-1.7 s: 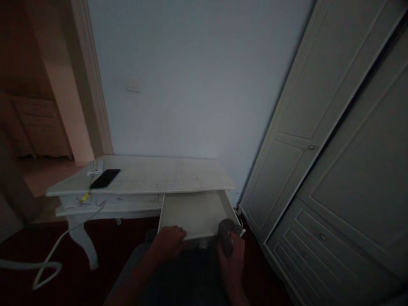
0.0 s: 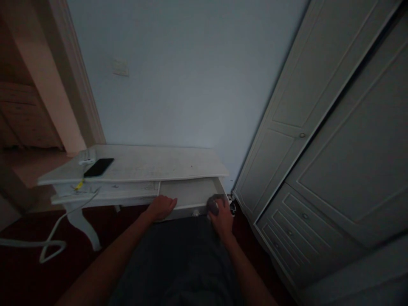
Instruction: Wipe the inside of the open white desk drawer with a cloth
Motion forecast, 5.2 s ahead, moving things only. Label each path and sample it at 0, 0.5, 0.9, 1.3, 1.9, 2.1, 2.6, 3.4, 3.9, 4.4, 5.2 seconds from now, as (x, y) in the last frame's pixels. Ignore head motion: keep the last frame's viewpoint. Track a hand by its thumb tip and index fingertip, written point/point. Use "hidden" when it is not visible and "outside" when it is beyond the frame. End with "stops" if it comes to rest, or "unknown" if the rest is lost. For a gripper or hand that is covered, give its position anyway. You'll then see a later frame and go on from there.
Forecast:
gray-brown patterned cloth: (214, 204) (200, 206) (208, 208) (222, 208) (220, 212) (206, 215) (205, 216) (172, 214) (187, 219) (209, 206) (233, 190)
right hand: (209, 212)/(211, 202) (204, 219)/(200, 208) (205, 217)/(207, 207) (219, 217)/(219, 205) (216, 220)/(217, 209) (206, 225)/(205, 211) (204, 229)/(202, 215) (164, 227)/(163, 214) (182, 225)/(178, 217) (211, 217)/(208, 207) (229, 196)/(231, 189)

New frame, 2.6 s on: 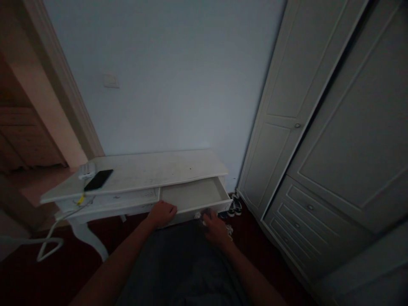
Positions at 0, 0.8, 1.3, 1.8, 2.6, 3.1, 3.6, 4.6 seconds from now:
gray-brown patterned cloth: (208, 218) (174, 220) (190, 223) (211, 208) (233, 189) (199, 194) (210, 189) (211, 191)
left hand: (175, 209)/(171, 216) (169, 209)/(171, 207) (171, 210)/(173, 207) (174, 208)/(172, 210) stops
right hand: (208, 231)/(206, 217) (168, 234)/(166, 221) (185, 229)/(181, 222) (214, 218)/(210, 208) (230, 195)/(231, 188) (195, 198)/(199, 191) (209, 194)/(210, 187) (211, 196)/(213, 187)

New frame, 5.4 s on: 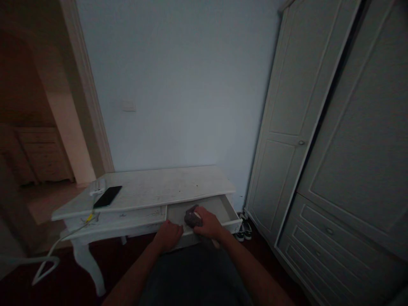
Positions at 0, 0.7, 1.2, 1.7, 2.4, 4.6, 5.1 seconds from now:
gray-brown patterned cloth: (193, 218) (184, 219) (226, 211) (214, 216) (194, 224) hidden (157, 217)
white desk drawer: (201, 217) (202, 216) (200, 219) (200, 221) (203, 227) (199, 230) (199, 229)
left hand: (179, 231)/(178, 233) (180, 230)/(178, 235) (180, 231)/(182, 229) (197, 241)/(195, 237) (188, 226)/(187, 218) unknown
right hand: (194, 229)/(192, 215) (184, 227)/(186, 216) (226, 215)/(222, 204) unknown

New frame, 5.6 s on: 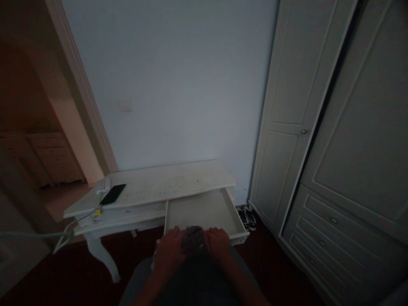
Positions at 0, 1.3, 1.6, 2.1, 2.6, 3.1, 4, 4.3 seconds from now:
gray-brown patterned cloth: (193, 240) (184, 234) (179, 223) (170, 218) (190, 242) (176, 219) (172, 209) (172, 213)
left hand: (189, 247)/(186, 236) (169, 243)/(183, 230) (167, 228)/(177, 215) (174, 226)/(171, 218) (180, 244)/(186, 232) (165, 227)/(173, 211) (171, 214)/(171, 206) (173, 218)/(169, 215)
right hand: (205, 235)/(206, 239) (218, 223)/(221, 228) stops

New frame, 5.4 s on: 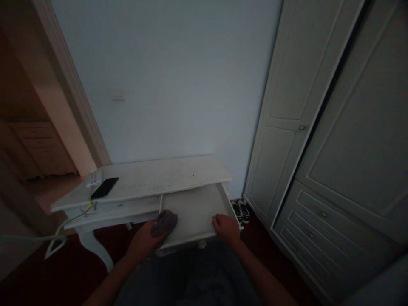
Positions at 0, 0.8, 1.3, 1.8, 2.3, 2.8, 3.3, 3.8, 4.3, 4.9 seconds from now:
gray-brown patterned cloth: (164, 224) (162, 225) (164, 220) (165, 216) (160, 219) (163, 202) (170, 236) (186, 235) (195, 239) (183, 243)
right hand: (214, 218)/(216, 224) (215, 218)/(216, 224) (215, 218)/(216, 224) (215, 218)/(216, 224) (215, 218)/(216, 223) (215, 218)/(216, 224) (215, 218)/(216, 224) (199, 221)/(200, 219) (193, 246)/(191, 220) (192, 253)/(188, 234)

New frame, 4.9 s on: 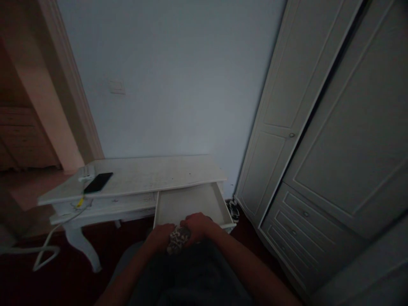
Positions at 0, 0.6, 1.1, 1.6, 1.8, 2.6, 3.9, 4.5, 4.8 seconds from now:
gray-brown patterned cloth: (179, 237) (205, 226) (197, 231) (226, 213) (223, 207) (222, 203) (223, 211) (218, 195) (219, 200)
right hand: (188, 246)/(184, 229) (209, 235)/(208, 222) (203, 241)/(200, 225) (228, 222)/(227, 214) (224, 215)/(224, 206) (223, 207)/(223, 198) (224, 217)/(224, 209) (219, 199)/(221, 194) (220, 204)/(222, 199)

